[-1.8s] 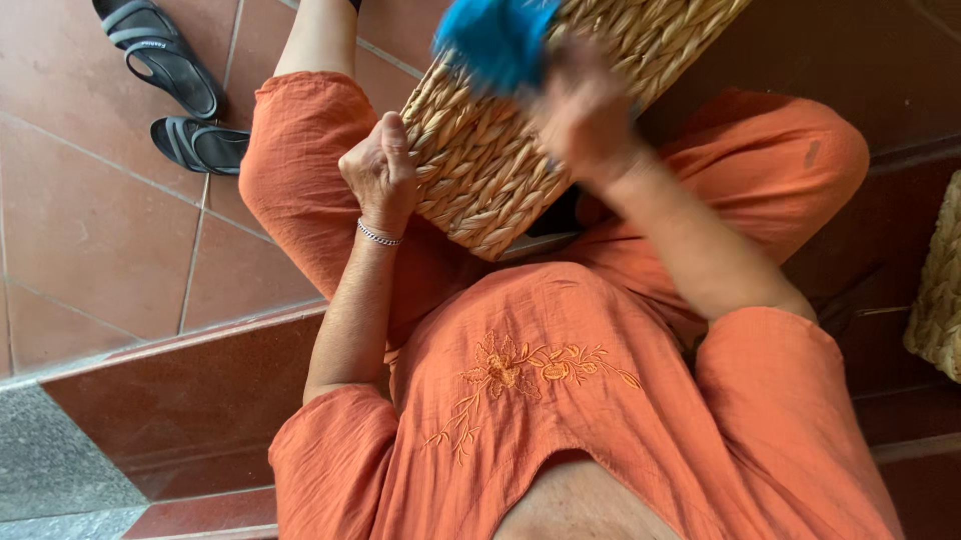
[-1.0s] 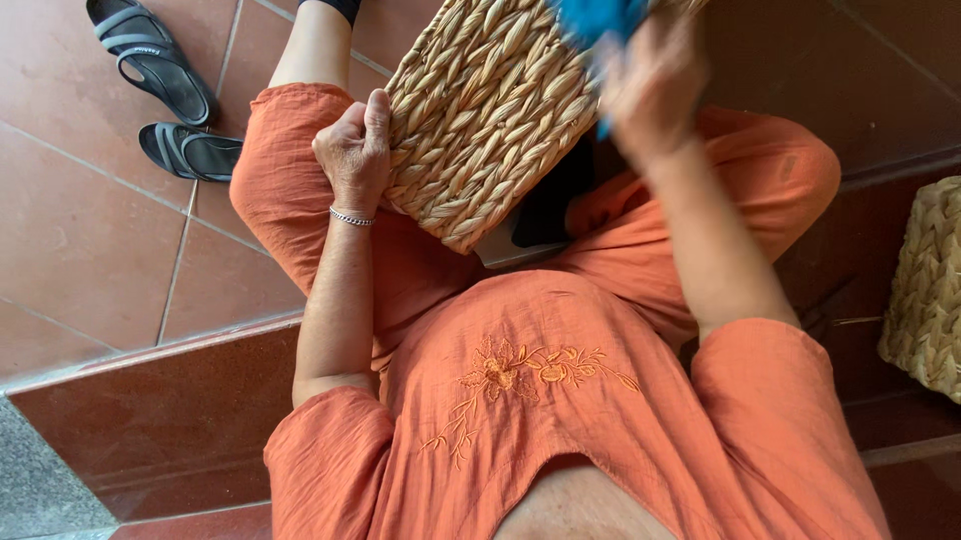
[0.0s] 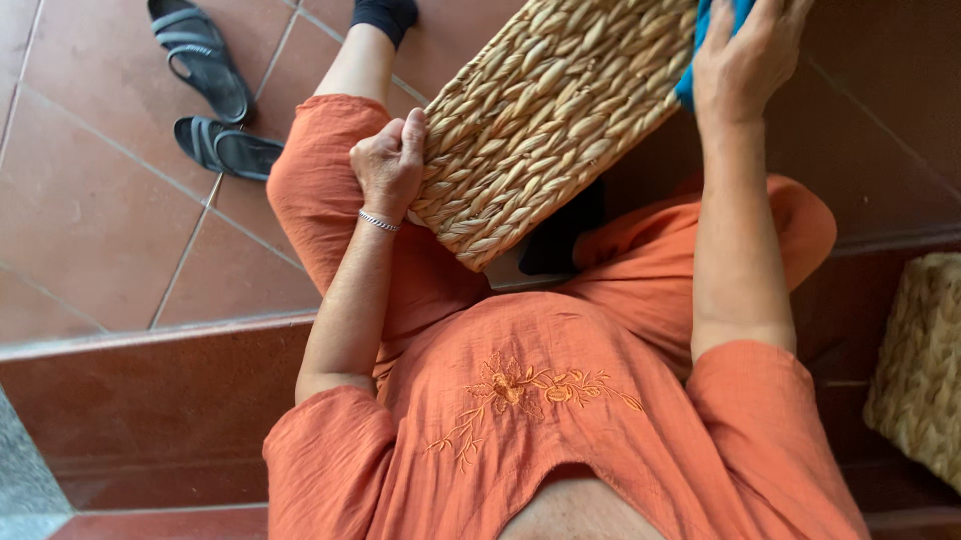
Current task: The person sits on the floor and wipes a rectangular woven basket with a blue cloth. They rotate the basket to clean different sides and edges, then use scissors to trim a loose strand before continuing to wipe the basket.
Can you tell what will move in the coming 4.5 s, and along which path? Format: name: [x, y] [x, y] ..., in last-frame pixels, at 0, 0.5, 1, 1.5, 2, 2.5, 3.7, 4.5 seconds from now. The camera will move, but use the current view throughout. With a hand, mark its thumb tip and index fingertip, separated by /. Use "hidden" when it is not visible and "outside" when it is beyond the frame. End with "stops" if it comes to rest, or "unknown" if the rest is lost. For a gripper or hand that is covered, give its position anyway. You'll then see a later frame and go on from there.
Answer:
rectangular woven basket: [563, 112] [597, 88] [598, 46] [642, 52] [577, 67] [599, 73] [594, 110] [611, 116]
blue cloth: [515, 140] [569, 53] outside [906, 92] [740, 9] outside outside [771, 28]
left hand: [419, 110]/[411, 146] [432, 98]/[427, 133] [469, 71]/[464, 69] [511, 32]/[497, 51] outside outside [492, 78]/[479, 113] [492, 111]/[489, 131]

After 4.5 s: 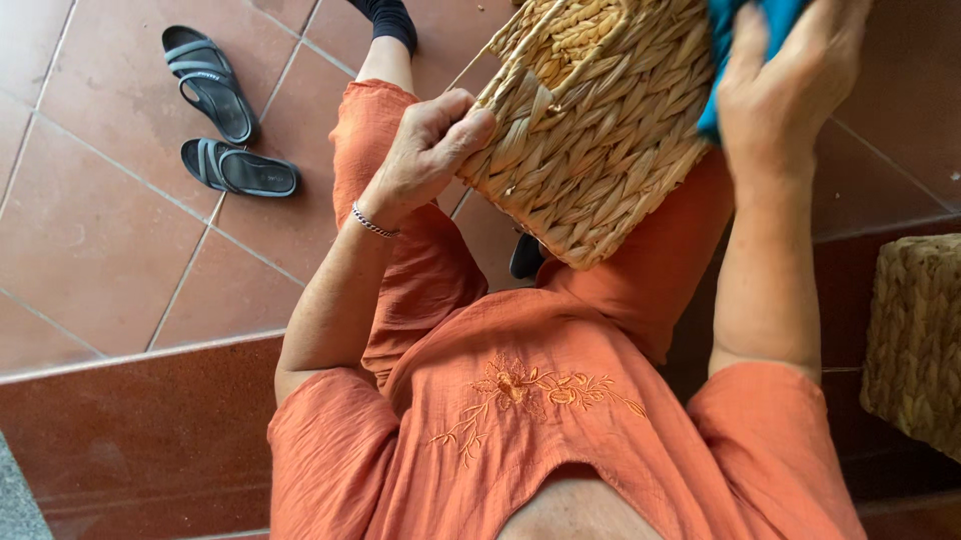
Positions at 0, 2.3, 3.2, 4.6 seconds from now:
rectangular woven basket: [601, 120] [566, 107] [529, 67] [501, 111]
blue cloth: [743, 37] [685, 19] [533, 113] [569, 43]
left hand: [489, 117]/[486, 138] [489, 121]/[464, 62] [428, 116]/[410, 79] [420, 127]/[410, 96]
right hand: [733, 29]/outside outside [529, 191]/[546, 183] [549, 135]/[573, 112]

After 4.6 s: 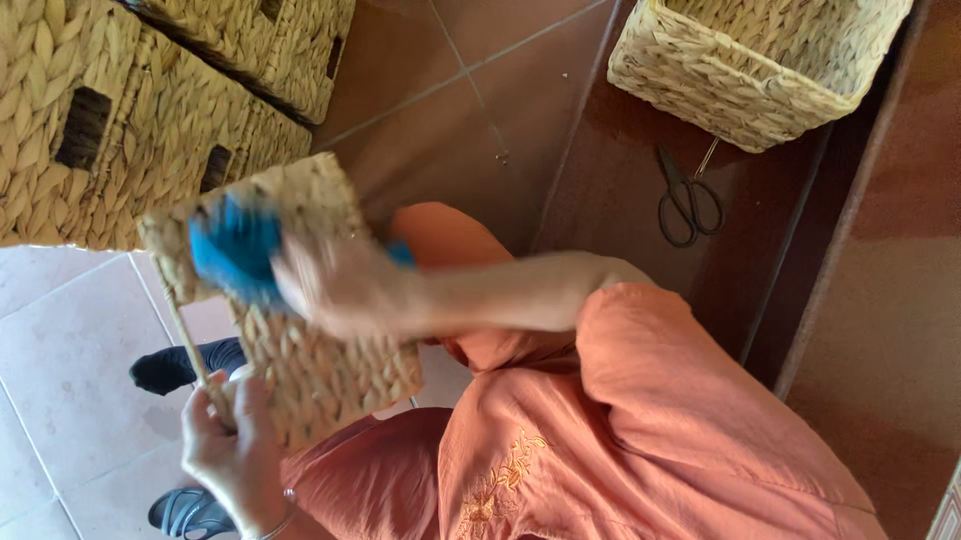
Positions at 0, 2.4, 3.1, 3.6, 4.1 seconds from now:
rectangular woven basket: [285, 307] [261, 343] [304, 403] [324, 308] [363, 265]
blue cloth: [237, 251] [252, 228] [371, 209] [374, 122] [383, 137]
left hand: [247, 384]/[224, 377] [158, 432]/[156, 428] outside/[189, 539] [212, 469]/[220, 430] [279, 385]/[291, 359]
right hand: [305, 292]/[299, 265] [215, 220]/[205, 207] [354, 204]/[366, 211] [360, 113]/[372, 115] [353, 106]/[346, 69]

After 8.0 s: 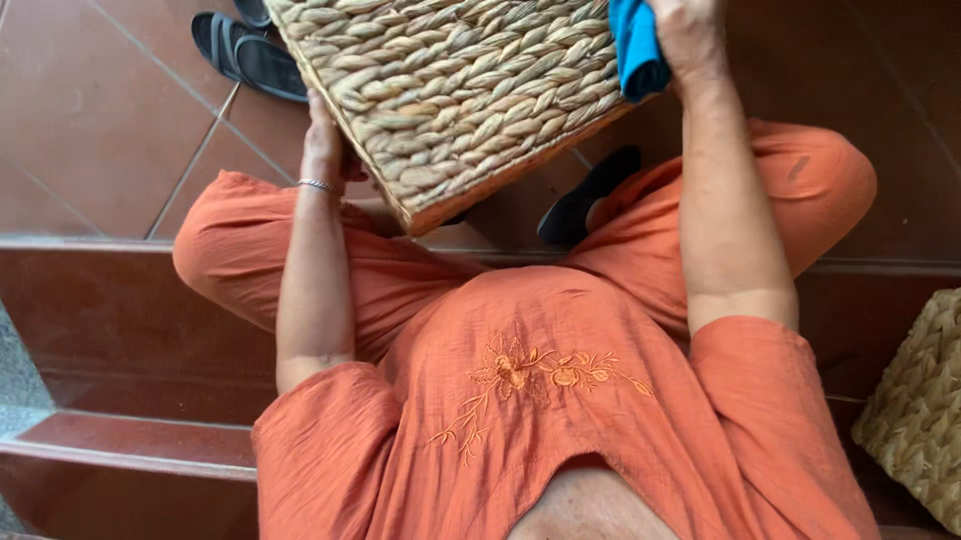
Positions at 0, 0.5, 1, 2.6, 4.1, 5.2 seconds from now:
rectangular woven basket: [458, 90] [515, 66] [500, 77] [494, 61] [399, 47] outside
blue cloth: hidden [460, 53] [701, 3] outside outside [602, 80]
left hand: [308, 76]/[364, 106] [345, 100]/[395, 73] [365, 112]/[387, 87] [366, 102]/[384, 87] [308, 122]/[283, 97] outside

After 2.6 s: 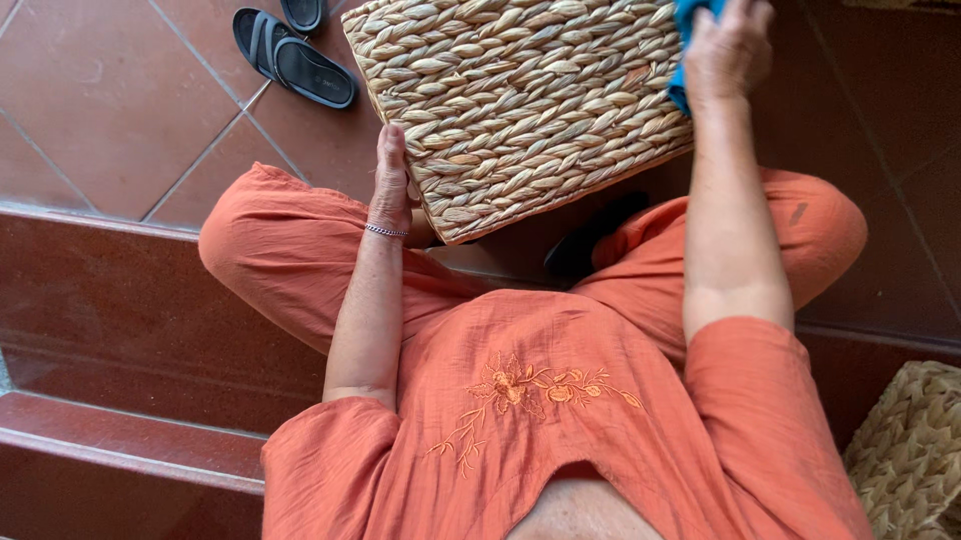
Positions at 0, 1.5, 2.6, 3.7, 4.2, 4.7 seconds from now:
rectangular woven basket: [526, 105] [439, 80] outside outside stops
blue cloth: [688, 37] [655, 48] [612, 132] [859, 454] hidden hidden
rectangular woven basket: [908, 453] [908, 453] [908, 453] outside outside outside
left hand: [389, 120]/[405, 109] [330, 132]/[305, 103] outside outside outside outside
right hand: [723, 4]/outside [658, 38]/[659, 29] [604, 125]/[613, 118] [862, 438]/[896, 460] unknown

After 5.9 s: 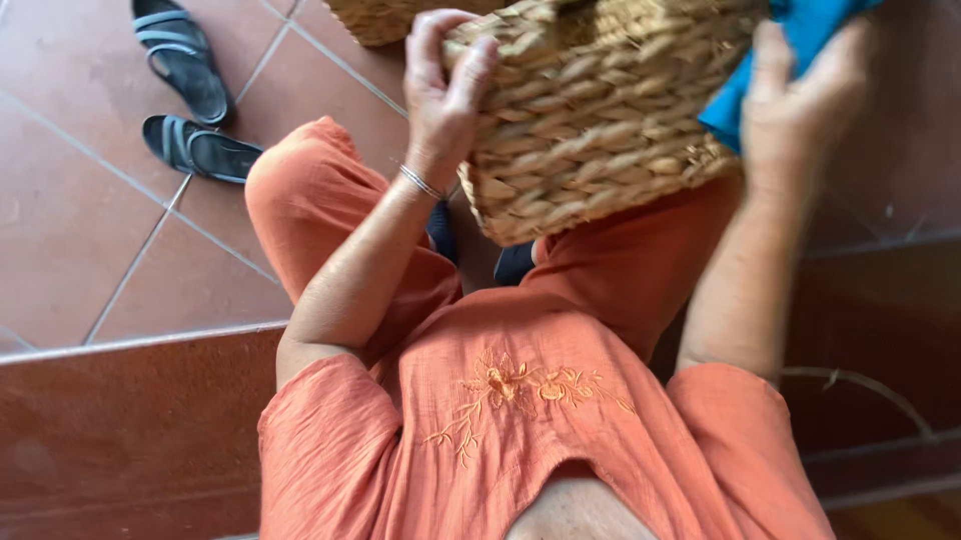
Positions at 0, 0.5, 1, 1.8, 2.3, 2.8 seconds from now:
blue cloth: [781, 52] [477, 160] [563, 91] [519, 162] outside outside
rectangular woven basket: [608, 112] [608, 126] [652, 111] [657, 77] [580, 135] [588, 129]
left hand: [487, 45]/[469, 23] [453, 41]/[444, 65] [474, 73]/[462, 102] [494, 57]/[482, 101] [446, 77]/[448, 117] [435, 92]/[426, 133]
right hand: [788, 37]/[844, 13] [535, 214]/[541, 175] [563, 162]/[609, 140] [540, 208]/[571, 168] [634, 76]/[669, 58] [693, 0]/[728, 7]

